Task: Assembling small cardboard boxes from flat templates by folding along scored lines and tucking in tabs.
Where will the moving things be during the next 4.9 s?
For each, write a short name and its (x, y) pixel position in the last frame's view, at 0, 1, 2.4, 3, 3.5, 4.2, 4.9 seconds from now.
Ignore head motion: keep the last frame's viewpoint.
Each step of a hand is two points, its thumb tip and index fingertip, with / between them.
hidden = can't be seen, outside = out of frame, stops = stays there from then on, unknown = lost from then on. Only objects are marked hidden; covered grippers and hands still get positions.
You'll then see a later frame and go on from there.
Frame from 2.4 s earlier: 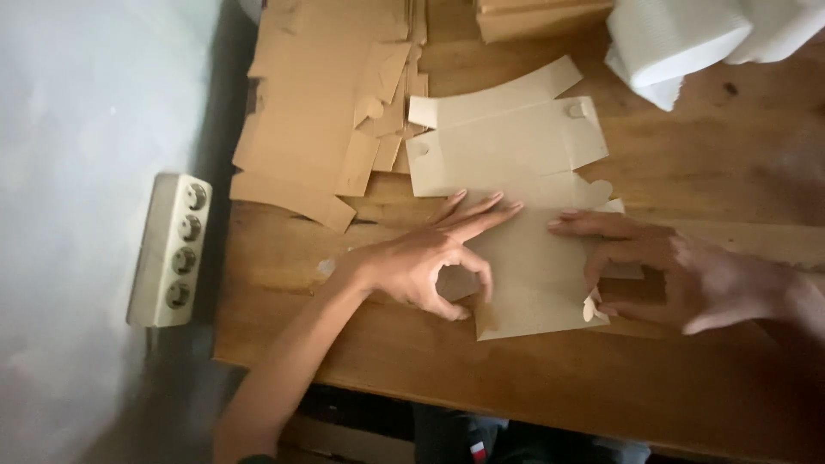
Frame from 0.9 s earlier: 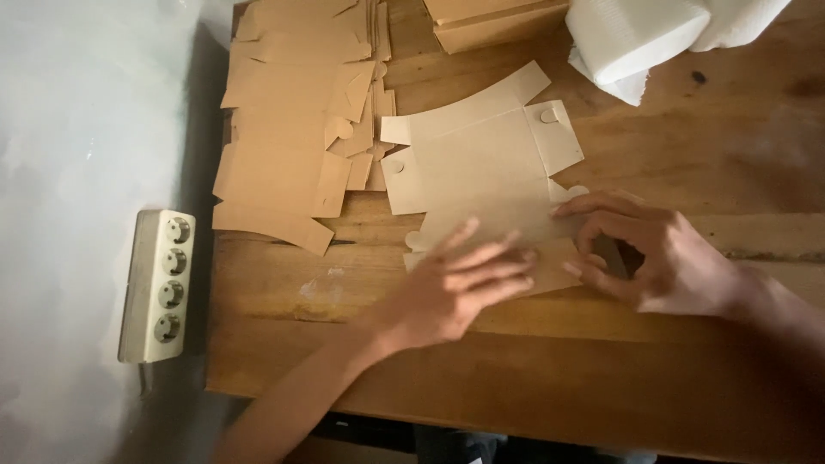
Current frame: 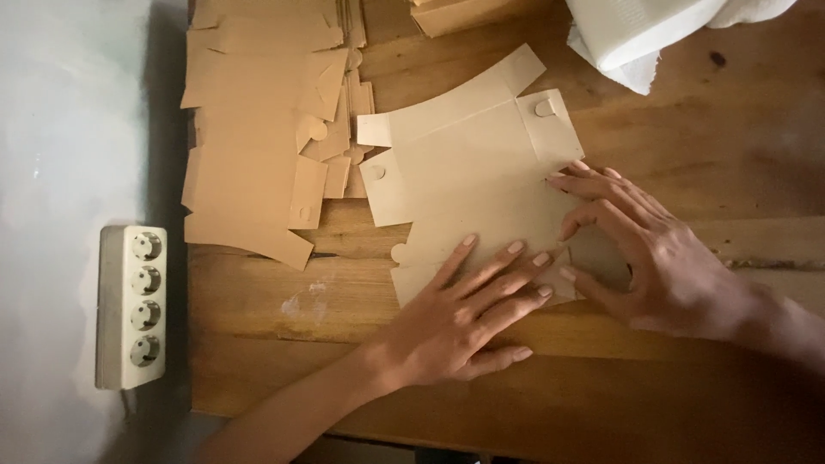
right hand: (568, 271)/(567, 237) (563, 295)/(549, 239) (567, 295)/(543, 236) (562, 256)/(555, 228) (568, 265)/(553, 231) (567, 294)/(547, 235) (564, 256)/(552, 232)

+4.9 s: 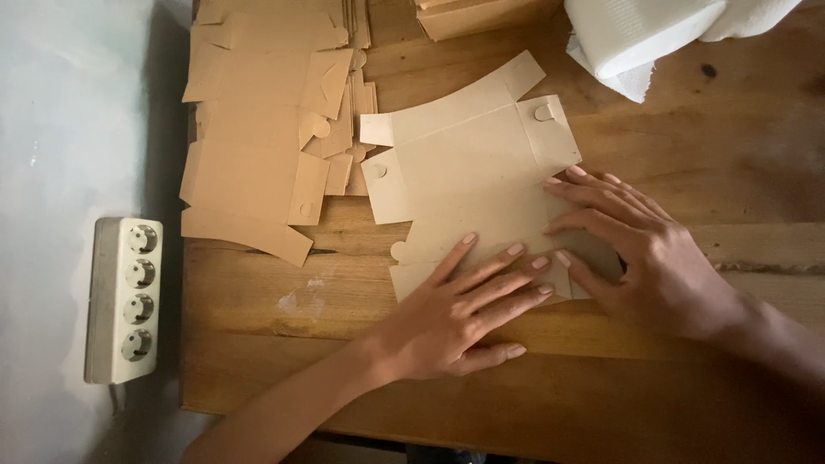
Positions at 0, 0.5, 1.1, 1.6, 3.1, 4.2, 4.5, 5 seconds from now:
left hand: (524, 354)/(550, 287) (524, 353)/(550, 287) (524, 353)/(550, 287) (523, 355)/(549, 288) (420, 307)/(429, 256) (430, 299)/(437, 251) (420, 286)/(432, 254) (436, 310)/(437, 249)
right hand: (559, 255)/(549, 231) (569, 278)/(549, 233) (565, 271)/(546, 238) (561, 257)/(550, 236) (555, 295)/(444, 277) (529, 305)/(461, 294) (549, 301)/(463, 291) (547, 304)/(462, 291)

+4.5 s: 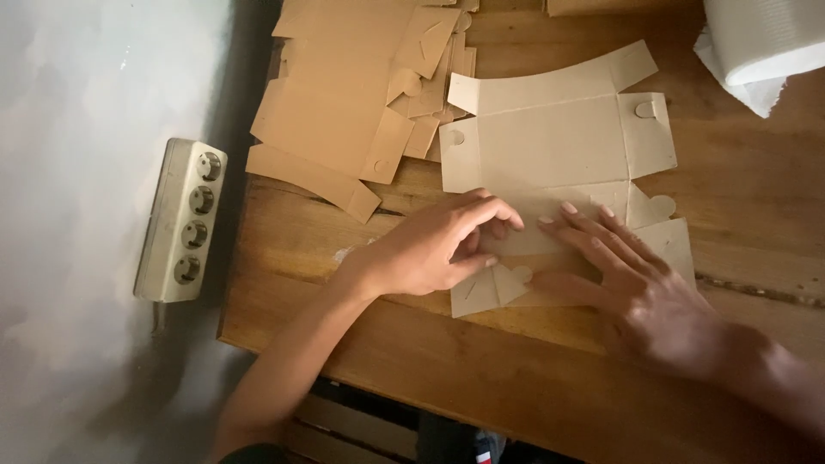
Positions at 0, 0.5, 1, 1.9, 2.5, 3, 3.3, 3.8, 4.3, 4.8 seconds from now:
left hand: (492, 264)/(513, 233) (504, 291)/(517, 230) (499, 271)/(516, 231) (509, 300)/(523, 227) (500, 284)/(523, 228) (506, 273)/(526, 228) (508, 296)/(526, 226) (508, 294)/(526, 226) (492, 271)/(522, 227) (520, 284)/(525, 227)
right hand: (621, 304)/(537, 277) (619, 307)/(535, 277) (623, 306)/(537, 278) (619, 302)/(535, 277) (616, 304)/(538, 278) (618, 312)/(542, 283) (620, 306)/(536, 281) (617, 303)/(539, 282) (612, 300)/(538, 280) (604, 288)/(553, 257)

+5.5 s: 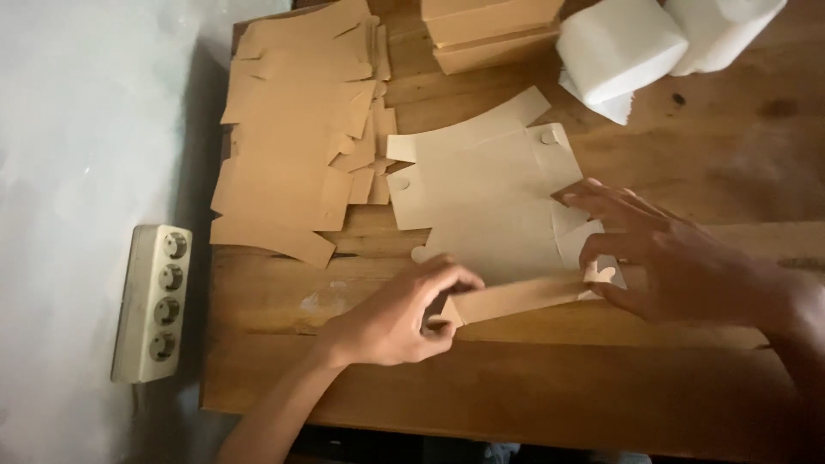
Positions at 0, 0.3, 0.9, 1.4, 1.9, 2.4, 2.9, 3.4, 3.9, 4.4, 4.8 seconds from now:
flat die-cut cardboard box template: (500, 217) (511, 226) (578, 239) (632, 251) (557, 250) (549, 243) (546, 235) (545, 232) (552, 230) (550, 229) (548, 223)
left hand: (450, 323)/(479, 294) (488, 355)/(512, 339) (677, 360)/(675, 343) (619, 297)/(625, 227) (555, 206)/(603, 212) (552, 211)/(557, 166) (571, 280)/(564, 168) (575, 278)/(563, 167) (576, 278)/(563, 167) (569, 302)/(563, 168) (572, 292)/(558, 161)
right hand: (591, 279)/(592, 277) (629, 264)/(620, 278) (697, 240)/(719, 232) (746, 185)/(724, 196) (659, 204)/(619, 226) (614, 237)/(591, 226) (609, 191)/(608, 144) (605, 200)/(607, 143) (593, 296)/(578, 176) (574, 368)/(540, 249) (598, 254)/(579, 179)

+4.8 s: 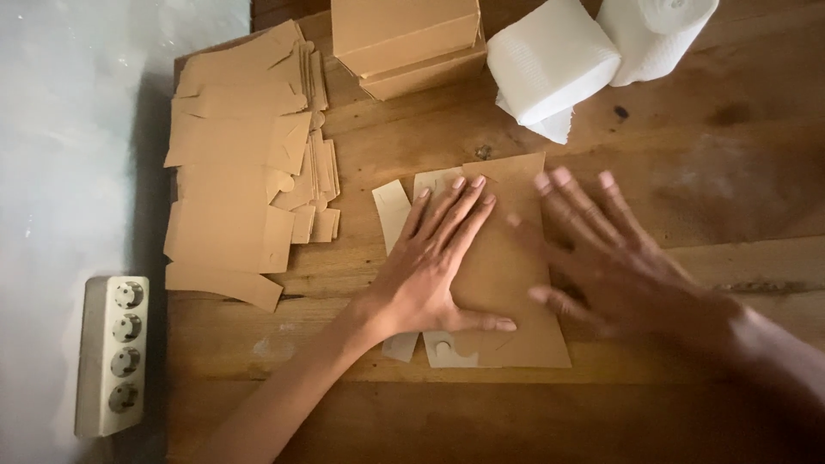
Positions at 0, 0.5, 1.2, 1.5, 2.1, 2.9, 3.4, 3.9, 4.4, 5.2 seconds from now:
flat die-cut cardboard box template: (481, 263) (479, 262) (480, 262) (489, 274) (471, 253) (469, 251) (468, 254) (466, 253) (466, 255) (503, 264)
left hand: (511, 333)/(488, 195) (510, 332)/(489, 194) (511, 336)/(493, 197) (515, 351)/(504, 211) (503, 317)/(479, 186) (500, 318)/(479, 185) (467, 227)/(427, 162) (457, 221)/(417, 190) (453, 220)/(421, 191) (467, 307)/(501, 209)
right hand: (531, 294)/(507, 216) (547, 293)/(514, 256) (541, 268)/(577, 238) (554, 238)/(592, 227) (540, 279)/(509, 223) (535, 274)/(519, 255) (536, 260)/(513, 216) (541, 318)/(526, 312) (539, 261)/(521, 221) (608, 187)/(595, 157)

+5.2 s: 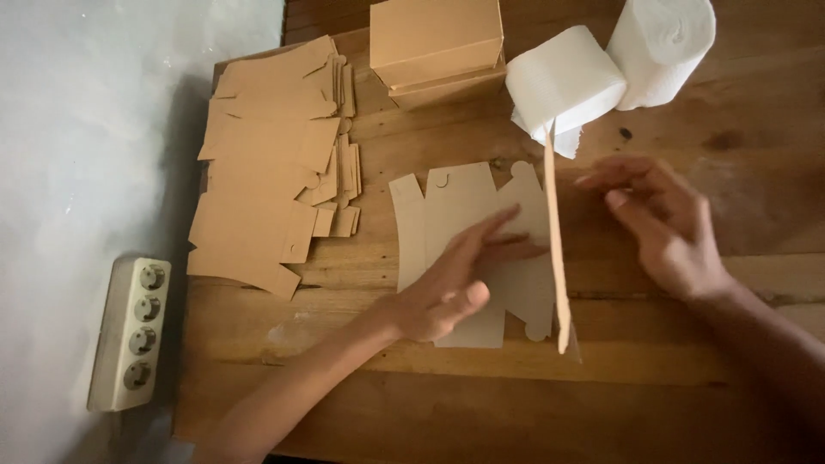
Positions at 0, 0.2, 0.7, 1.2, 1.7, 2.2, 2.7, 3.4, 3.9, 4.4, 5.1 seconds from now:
flat die-cut cardboard box template: (516, 255) (529, 255) (531, 260) (521, 262) (536, 281) (552, 279) stops
left hand: (484, 288)/(515, 209) (516, 344)/(553, 259) (436, 218)/(401, 169) (402, 202)/(390, 196) (430, 207)/(442, 180) (486, 276)/(498, 237) (506, 331)/(504, 222) (522, 401)/(539, 280) (503, 318)/(498, 215) (531, 420)/(534, 285) (509, 327)/(500, 218)
right hand: (612, 197)/(601, 171) (682, 160)/(675, 136) (606, 226)/(586, 216) (546, 271)/(522, 233) (571, 263)/(544, 206) (610, 232)/(578, 181) (549, 264)/(529, 215) stops

